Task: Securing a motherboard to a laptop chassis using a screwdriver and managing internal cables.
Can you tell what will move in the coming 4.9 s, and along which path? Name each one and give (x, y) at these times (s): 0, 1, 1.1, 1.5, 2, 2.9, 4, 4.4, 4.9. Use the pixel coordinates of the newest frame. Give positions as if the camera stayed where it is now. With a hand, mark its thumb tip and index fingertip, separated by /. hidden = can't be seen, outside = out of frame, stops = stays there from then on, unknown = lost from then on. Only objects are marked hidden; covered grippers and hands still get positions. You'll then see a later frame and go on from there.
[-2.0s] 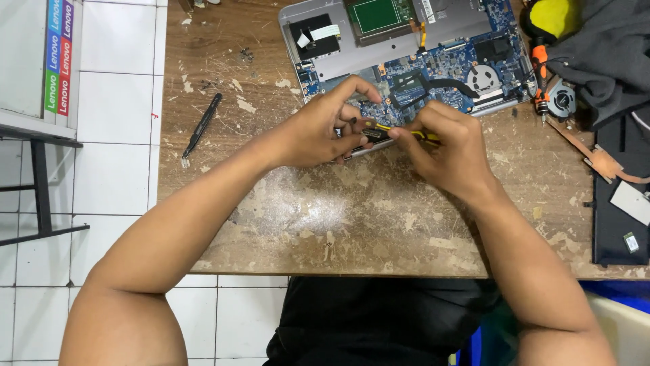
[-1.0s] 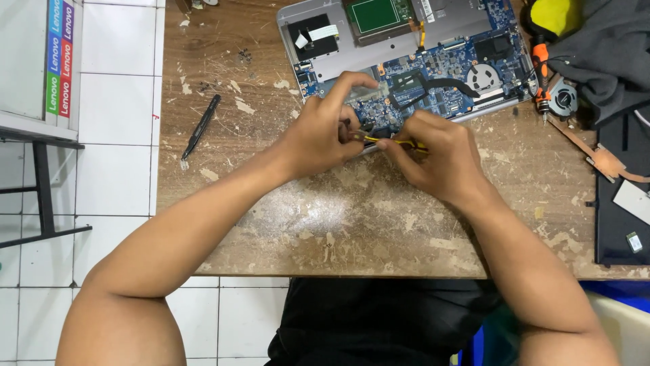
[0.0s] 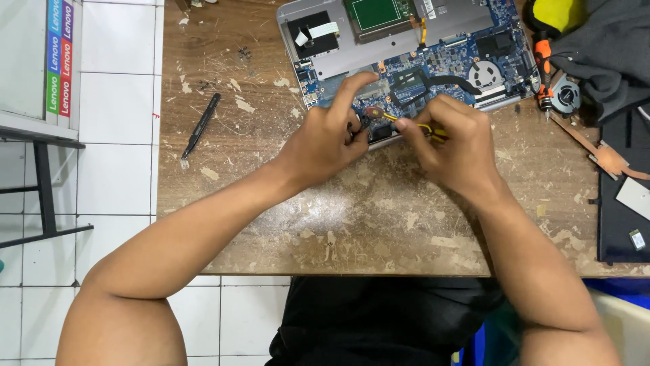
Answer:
yellow and red toothbrush: (433, 131) (440, 138) (444, 138) (448, 128) (430, 138) (432, 135) (444, 131) (430, 140) (422, 139)
black laptop cable with connector: (363, 120) (366, 130) (368, 130) (368, 131) (365, 134) (362, 132) (369, 130) (362, 131) (368, 132)
left hand: (363, 136)/(379, 77) (365, 142)/(384, 73) (362, 138)/(385, 89) (360, 137)/(385, 108) (359, 137)/(379, 115) (359, 143)/(376, 119) (355, 140)/(376, 105) (357, 138)/(377, 104) (359, 138)/(379, 98)
right hand: (400, 123)/(418, 134) (406, 134)/(418, 149) (413, 139)/(423, 148) (412, 136)/(423, 140) (403, 145)/(414, 146) (403, 140)/(413, 139) (408, 130)/(422, 136) (400, 136)/(412, 144) (392, 131)/(408, 143)

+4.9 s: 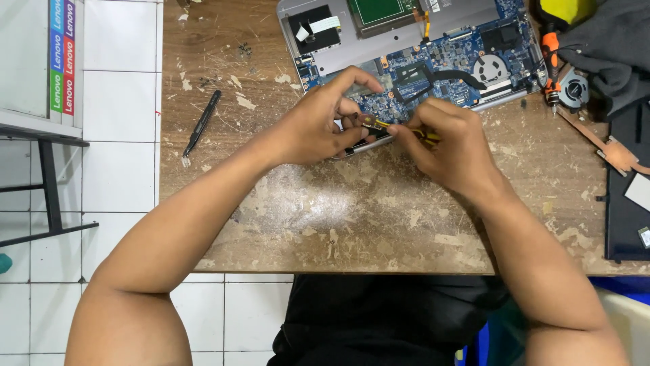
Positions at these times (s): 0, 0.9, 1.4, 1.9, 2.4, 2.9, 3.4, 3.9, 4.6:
yellow and red toothbrush: (427, 135) (427, 137) (433, 137) (449, 137) (426, 140) (438, 135) (433, 140) (421, 139) (436, 143)
right hand: (395, 128)/(412, 139) (393, 136)/(411, 146) (398, 139)/(426, 148) (415, 139)/(446, 149) (392, 140)/(413, 150) (401, 131)/(420, 143) (398, 141)/(425, 153) (387, 131)/(410, 143) (402, 141)/(428, 152)

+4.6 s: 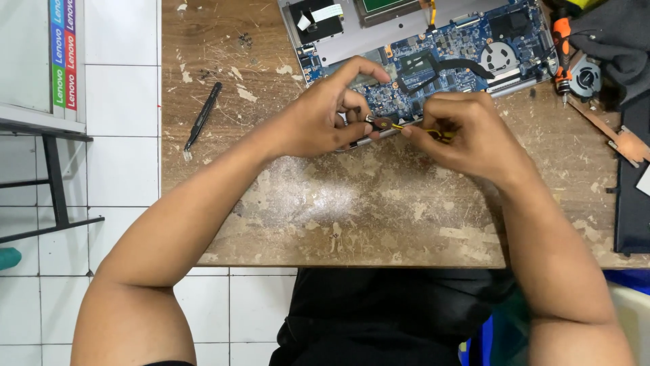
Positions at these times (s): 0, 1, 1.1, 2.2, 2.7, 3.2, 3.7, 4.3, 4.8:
yellow and red toothbrush: (442, 134) (436, 133) (439, 128) (440, 124) (443, 125) (443, 129) (443, 121) (437, 130) (448, 122)
right hand: (407, 133)/(434, 144) (398, 130)/(425, 138) (399, 127)/(423, 136) (403, 119)/(422, 131) (406, 120)/(425, 131) (407, 125)/(427, 134) (405, 120)/(431, 128) (398, 128)/(421, 137) (406, 119)/(432, 131)

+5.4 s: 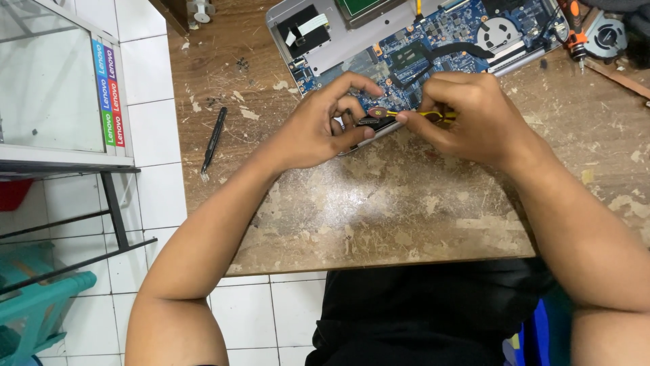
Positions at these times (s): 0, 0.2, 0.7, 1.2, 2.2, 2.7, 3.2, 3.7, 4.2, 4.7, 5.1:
yellow and red toothbrush: (443, 116) (443, 116) (444, 115) (439, 120) (439, 108) (419, 121) (410, 142) (413, 147) (408, 141) (411, 128) (414, 147)
black laptop cable with connector: (370, 121) (363, 119) (362, 120) (357, 118) (368, 124) (351, 122) (342, 137) hidden hidden hidden hidden
left hand: (372, 137)/(379, 98) (365, 130)/(379, 96) (358, 129)/(381, 97) (355, 127)/(379, 94) (365, 139)/(378, 89) (354, 142)/(356, 121) (356, 145)/(353, 136) (355, 144)/(352, 149) stops
right hand: (401, 117)/(430, 123) (400, 119)/(431, 123) (402, 120)/(430, 124) (398, 126)/(427, 128) (399, 103)/(425, 112) (405, 121)/(406, 118) (400, 140)/(415, 142) (399, 143)/(413, 148) (398, 139)/(412, 143) (399, 122)/(411, 133) (402, 143)/(411, 150)

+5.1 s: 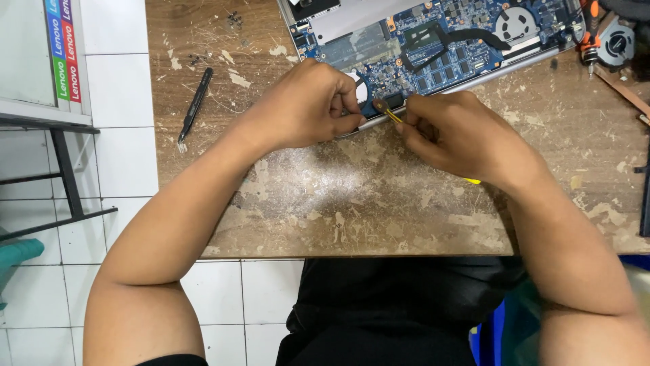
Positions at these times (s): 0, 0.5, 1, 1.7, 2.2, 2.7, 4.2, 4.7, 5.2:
yellow and red toothbrush: (418, 136) (413, 129) (423, 146) (416, 164) (434, 167) (420, 164) (426, 163) (415, 178) (420, 169)
open laptop chassis with blue motherboard: (420, 15) (420, 15) (418, 34) stops
left hand: (360, 127)/(355, 129) (358, 128)/(353, 131) (349, 156)/(354, 151) (359, 113)/(363, 115) (360, 119)/(366, 119) (361, 121)/(373, 106) stops
right hand: (406, 130)/(415, 138) (401, 126)/(413, 133) (406, 137)/(418, 140) (400, 149)/(416, 156) (420, 149)/(434, 153) (399, 145)/(412, 150) (400, 151)/(415, 156) (401, 164)/(406, 171) (403, 155)/(411, 161)

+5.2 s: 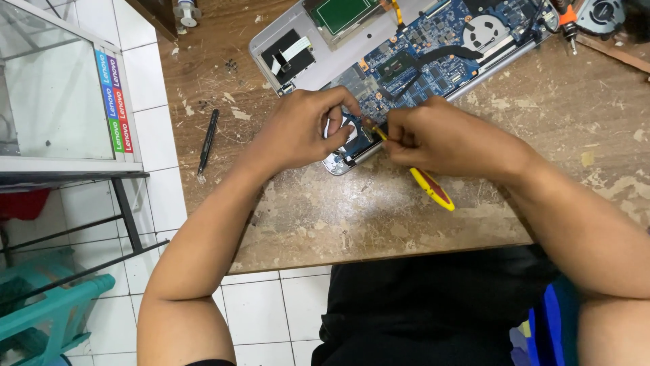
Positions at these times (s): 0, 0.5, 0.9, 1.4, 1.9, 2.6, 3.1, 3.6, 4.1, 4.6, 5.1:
yellow and red toothbrush: (410, 168) (409, 169) (408, 171) (402, 179) (405, 177) (407, 176) (411, 166) (406, 179) (408, 177) (406, 175) (400, 178)
right hand: (392, 157)/(401, 162) (388, 160)/(399, 162) (388, 159)/(400, 160) (384, 163)/(393, 168) (389, 163)/(399, 168) (391, 161)/(400, 167) (389, 161)/(401, 160) (386, 163)/(392, 169) (392, 162)/(400, 167) (393, 159)/(399, 166) (386, 164)/(389, 168)

